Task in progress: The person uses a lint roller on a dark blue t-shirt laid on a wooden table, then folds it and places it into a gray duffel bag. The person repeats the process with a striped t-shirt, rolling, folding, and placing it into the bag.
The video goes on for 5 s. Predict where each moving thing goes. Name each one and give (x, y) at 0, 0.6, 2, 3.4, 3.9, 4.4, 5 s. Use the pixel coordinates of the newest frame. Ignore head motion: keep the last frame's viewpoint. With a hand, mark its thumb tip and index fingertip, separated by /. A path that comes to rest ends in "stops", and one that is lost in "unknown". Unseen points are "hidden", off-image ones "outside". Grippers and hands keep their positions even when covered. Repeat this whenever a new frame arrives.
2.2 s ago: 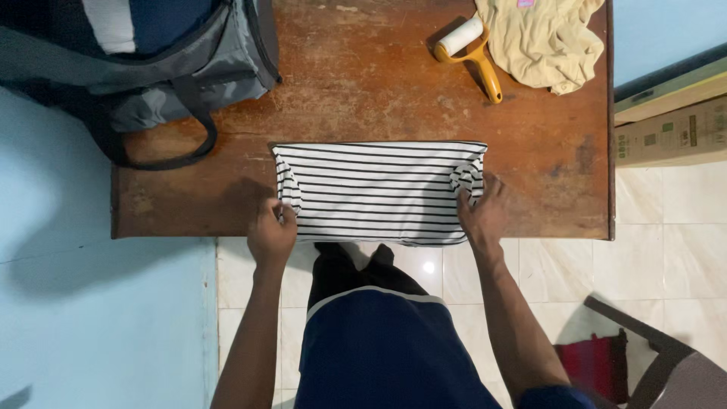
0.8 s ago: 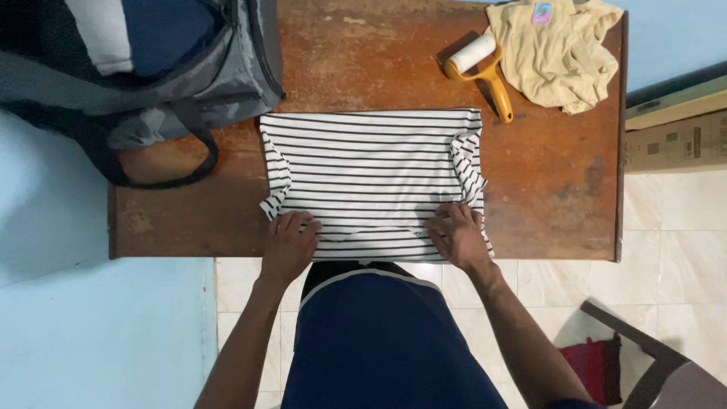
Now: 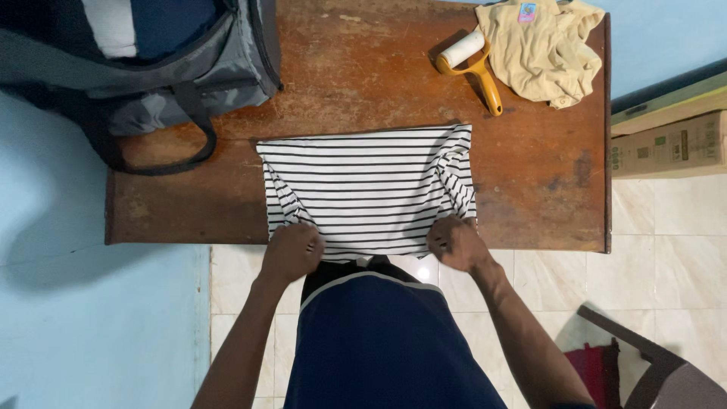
black and white striped t-shirt: (368, 192) (357, 172) (380, 165) (375, 178) (381, 184) (375, 175) (367, 176)
left hand: (318, 243)/(314, 242) (277, 132)/(263, 133) (341, 210)/(340, 209) (267, 244)/(256, 243) (296, 173)/(291, 152) (298, 153)/(284, 123) (322, 193)/(305, 158)
right hand: (436, 245)/(434, 242) (429, 149)/(448, 117) (429, 214)/(424, 206) (370, 221)/(367, 172) (390, 253)/(385, 228) (400, 243)/(396, 227) (451, 235)/(452, 231)

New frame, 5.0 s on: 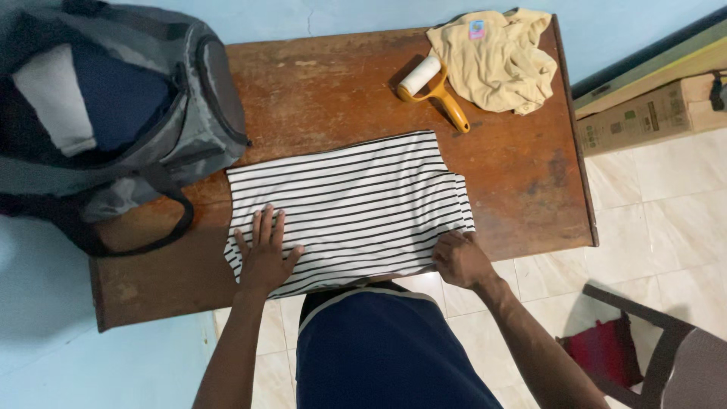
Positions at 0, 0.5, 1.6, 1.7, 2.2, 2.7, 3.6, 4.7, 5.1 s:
black and white striped t-shirt: (346, 214) (346, 212) (367, 202) stops
lint roller with orange handle: (433, 90) (433, 90) (433, 90) (433, 90) (433, 90) (428, 87) (333, 160) (343, 193) (354, 215)
left hand: (302, 247)/(280, 215) (321, 247)/(292, 209) (369, 174)/(364, 144) (364, 168)/(358, 137) (329, 171)/(310, 147) (282, 172)/(263, 150) (257, 225)/(226, 194) (252, 231)/(223, 195) (251, 232)/(225, 195)
right hand: (437, 263)/(438, 259) (483, 208)/(485, 203) (396, 157)/(408, 129) (405, 154)/(420, 125) (451, 151)/(460, 122) (455, 102)/(449, 80) (352, 163)/(330, 146) (369, 190)/(345, 180) (382, 212)/(358, 202)

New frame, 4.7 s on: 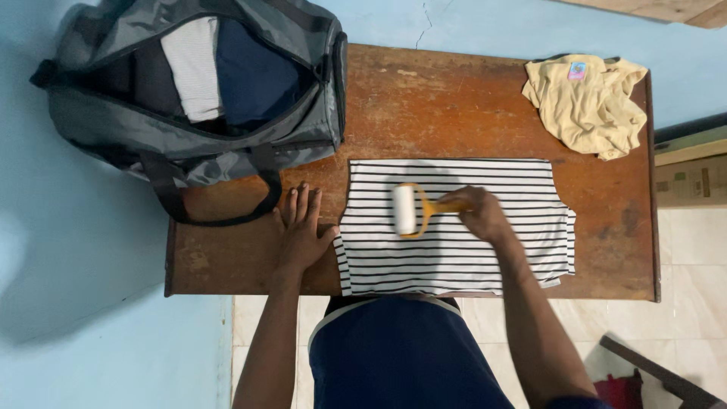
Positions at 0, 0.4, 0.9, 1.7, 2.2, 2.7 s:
lint roller with orange handle: (423, 209) (431, 232) (420, 263) (503, 265) (474, 237) (447, 208)
left hand: (338, 230)/(317, 190) (337, 231)/(319, 190) (338, 232)/(316, 198) (385, 283)/(373, 231) (399, 275)/(377, 225) (391, 271)/(370, 221)
right hand: (463, 215)/(442, 200) (472, 238)/(450, 224) (463, 272)/(440, 259) (541, 281)/(526, 259) (511, 256)/(500, 235) (482, 227)/(471, 204)

